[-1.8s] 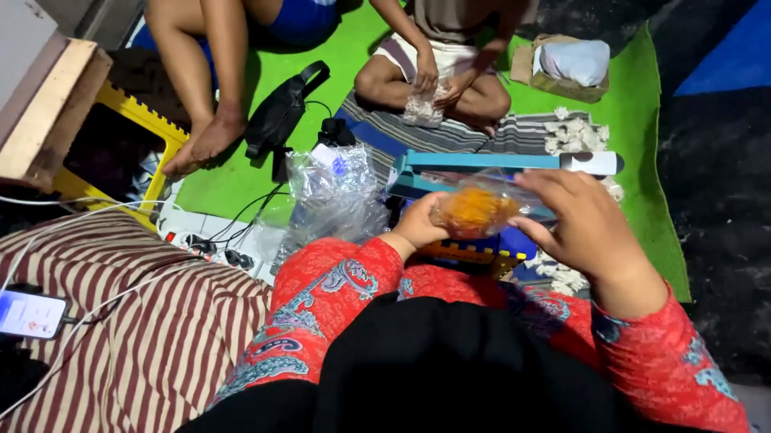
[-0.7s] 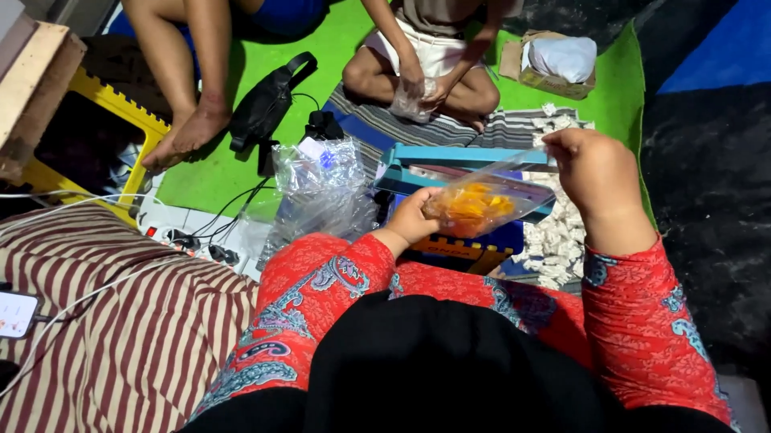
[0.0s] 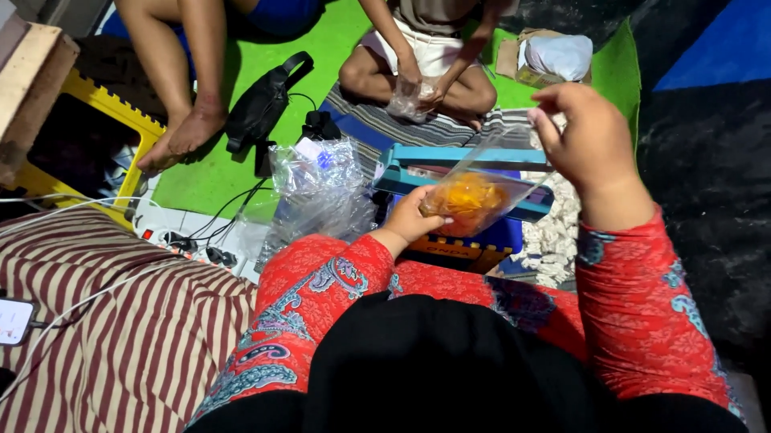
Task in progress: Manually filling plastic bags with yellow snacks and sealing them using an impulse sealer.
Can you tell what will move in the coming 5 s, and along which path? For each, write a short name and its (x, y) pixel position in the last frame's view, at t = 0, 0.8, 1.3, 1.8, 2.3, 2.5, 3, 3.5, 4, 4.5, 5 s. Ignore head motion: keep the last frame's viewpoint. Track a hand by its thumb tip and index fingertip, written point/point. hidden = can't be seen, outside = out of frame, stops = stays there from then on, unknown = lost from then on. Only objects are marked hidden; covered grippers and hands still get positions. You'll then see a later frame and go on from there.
clear plastic bag of yellow snacks: (472, 200) (476, 203) (472, 200) (474, 202) (473, 197) (472, 198) (472, 200) (461, 184) (465, 190) (477, 193) (476, 200)
small yellow snack packet: hidden hidden hidden hidden hidden hidden hidden outside outside (701, 349) (529, 161)
left hand: (449, 223)/(443, 189) (443, 224)/(444, 191) (446, 222)/(443, 189) (444, 223)/(444, 189) (446, 222)/(442, 188) (448, 222)/(441, 188) (448, 223)/(439, 189) (436, 207)/(429, 182) (446, 212)/(435, 185) (456, 216)/(443, 185) (456, 221)/(449, 190)
right hand: (536, 117)/(536, 100) (524, 129)/(527, 130) (522, 156)/(537, 137) (549, 133)/(553, 135) (556, 149)/(566, 147) (566, 141)/(570, 136) (632, 267)/(635, 256) outside outside (723, 370)/(741, 367) (542, 170)/(559, 149)

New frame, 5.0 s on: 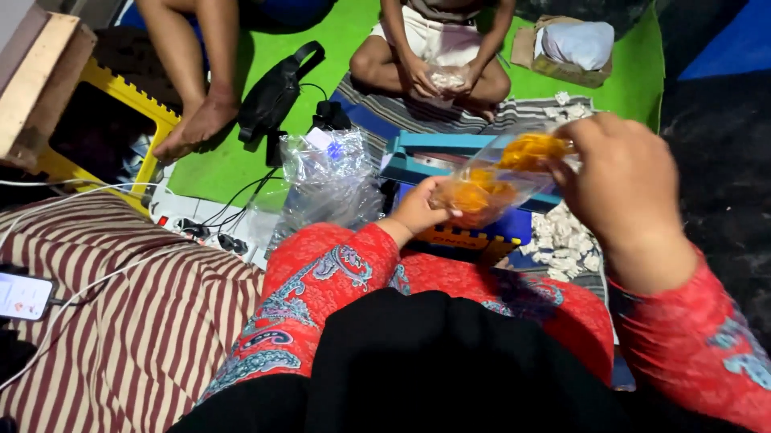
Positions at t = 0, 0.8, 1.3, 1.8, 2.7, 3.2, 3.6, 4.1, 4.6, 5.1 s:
clear plastic bag of yellow snacks: (482, 192) (476, 185) (476, 183) (472, 183) (474, 182) (478, 182) (461, 179) (461, 171) (457, 174) (475, 185)
small yellow snack packet: (534, 152) (499, 164) hidden hidden hidden hidden hidden hidden hidden hidden
small yellow snack packet: (621, 405) (621, 405) (621, 405) (621, 405) (621, 405) (621, 405) (621, 405) (624, 400) (683, 396) (586, 160)
left hand: (460, 213)/(455, 182) (461, 206)/(454, 176) (461, 205)/(454, 175) (459, 203)/(453, 173) (463, 201)/(454, 171) (450, 195)/(445, 173) (439, 191)/(430, 165) (431, 192)/(421, 179) (434, 191)/(424, 175) (449, 200)/(441, 171)
right hand: (546, 161)/(564, 138) (528, 169)/(515, 126) (510, 208)/(501, 157) (506, 170)/(499, 160) (506, 170)/(491, 150) (648, 228)/(665, 206) outside (654, 398)/(654, 407) (721, 409)/(718, 409) (622, 172)/(638, 164)

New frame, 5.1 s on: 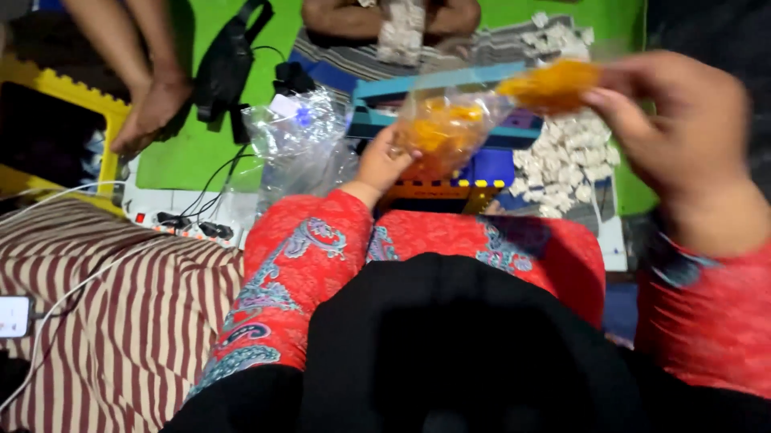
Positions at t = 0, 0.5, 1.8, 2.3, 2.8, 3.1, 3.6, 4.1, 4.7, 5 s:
clear plastic bag of yellow snacks: (443, 132) (444, 129) (432, 140) (414, 144) (413, 147) (417, 142) (421, 139) (439, 141) (443, 140) (449, 135)
small yellow snack packet: (552, 85) (435, 89) hidden hidden hidden hidden hidden hidden hidden hidden
left hand: (419, 152)/(407, 122) (428, 155)/(416, 117) (427, 154)/(418, 111) (425, 158)/(412, 122) (423, 145)/(408, 114) (408, 134)/(408, 123) (410, 139)/(412, 128) (413, 132)/(413, 111) (403, 117)/(402, 109) (406, 121)/(408, 115)
right hand: (587, 93)/(604, 81) (447, 90)/(453, 76) (432, 132)/(423, 93) (409, 147)/(399, 126) (414, 139)/(413, 117) (434, 135)/(430, 97) (424, 161)/(413, 146) (485, 145)/(471, 126) (496, 139)/(551, 64) (510, 124)/(518, 115)

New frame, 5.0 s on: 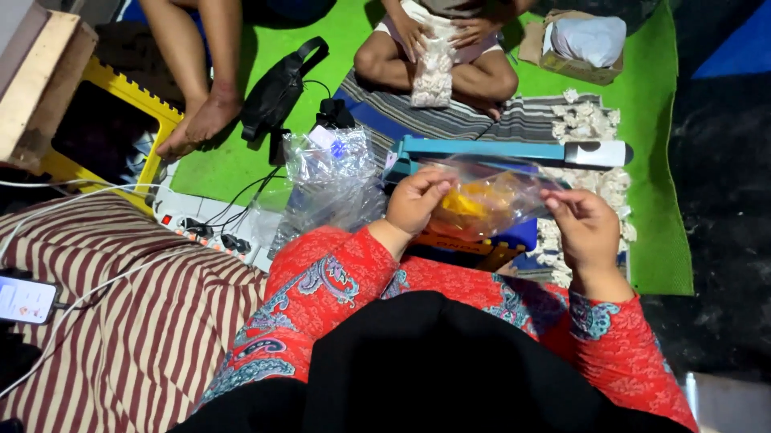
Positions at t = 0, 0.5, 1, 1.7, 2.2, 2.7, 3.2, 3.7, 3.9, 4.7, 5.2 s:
clear plastic bag of yellow snacks: (488, 201) (480, 193) (478, 195) (490, 186) (487, 180) (479, 189) (455, 188) (458, 181) (469, 186) (458, 186) (471, 188)
left hand: (449, 182)/(452, 176) (443, 182)/(445, 160) (441, 179)/(444, 180) (443, 181)/(445, 179) (443, 167)/(449, 168) (456, 227)/(448, 182) (450, 225)/(444, 187) (448, 217)/(440, 184) (455, 220)/(455, 183) (449, 218)/(439, 186) (461, 221)/(451, 190)
right hand: (548, 201)/(556, 193) (544, 199)/(554, 193) (542, 205)/(552, 201) (561, 201)/(550, 203) (557, 189)/(553, 193) (569, 188)/(580, 163) (746, 403)/(769, 393) outside outside outside outside

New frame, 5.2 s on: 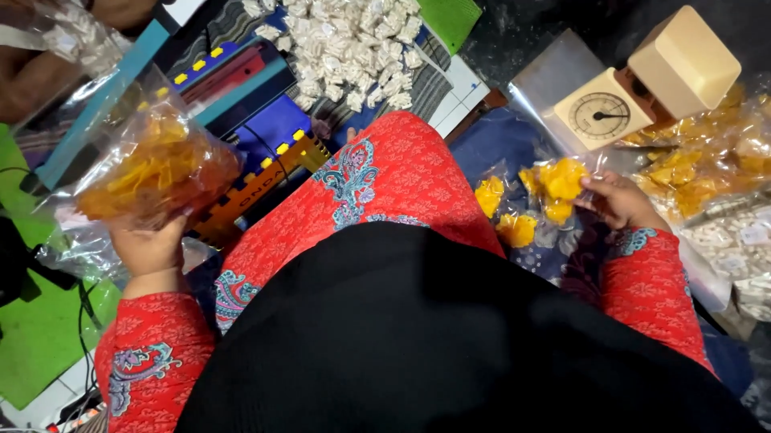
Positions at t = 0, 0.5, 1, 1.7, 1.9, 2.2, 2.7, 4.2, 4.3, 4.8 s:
clear plastic bag of yellow snacks: (157, 166) (154, 167) (178, 170) (161, 165) (155, 168) (160, 170) (144, 177) (124, 210) (124, 206) (134, 197)
small yellow snack packet: (563, 178) (572, 134) (383, 61) (51, 146) (79, 120) (109, 100) (80, 135) (130, 187) (139, 182) (147, 173)
left hand: (189, 203)/(146, 187) (191, 209)/(146, 186) (198, 215)/(135, 179) (179, 211)/(119, 166) (181, 211)/(118, 165) (189, 215)/(123, 165) (169, 207)/(110, 172) (160, 221)/(84, 184) (161, 224)/(83, 185) (168, 220)/(85, 183)
right hand: (581, 179)/(576, 171) (583, 141)/(583, 131) (401, 85)/(394, 37) (40, 160)/outside (72, 128)/(25, 108) (110, 108)/(74, 80) (89, 144)/(24, 120) (112, 183)/(76, 178) (118, 184)/(86, 176) (135, 168)/(116, 159)

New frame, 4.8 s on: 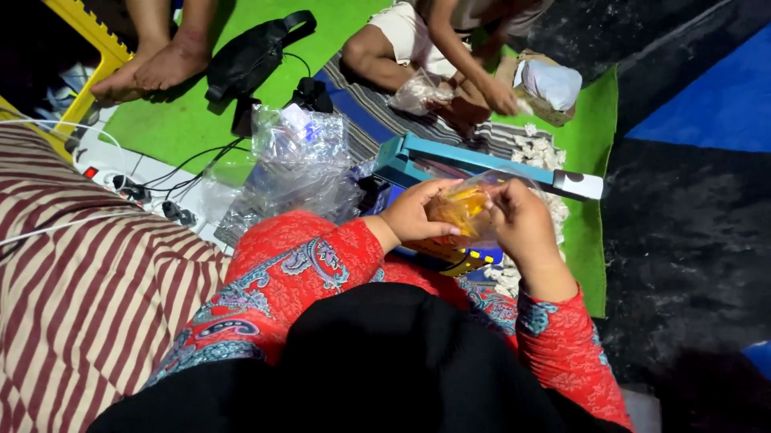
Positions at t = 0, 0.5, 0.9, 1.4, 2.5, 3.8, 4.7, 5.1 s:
clear plastic bag of yellow snacks: (465, 210) (458, 211) (458, 208) (462, 210) (471, 211) (486, 239) (479, 208) (449, 185)
left hand: (458, 236)/(461, 181) (459, 235)/(461, 185) (456, 228)/(456, 184) (459, 231)/(455, 185) (453, 214)/(458, 182) (462, 209)/(459, 205) (463, 209)/(446, 139) (429, 210)/(420, 180)
right hand: (489, 206)/(490, 194) (473, 211)/(473, 198) (466, 216)/(466, 202) (461, 244)/(465, 201) (538, 223)/(538, 219) (552, 238)/(551, 224) (552, 202)/(543, 191) (595, 312)/(604, 292)

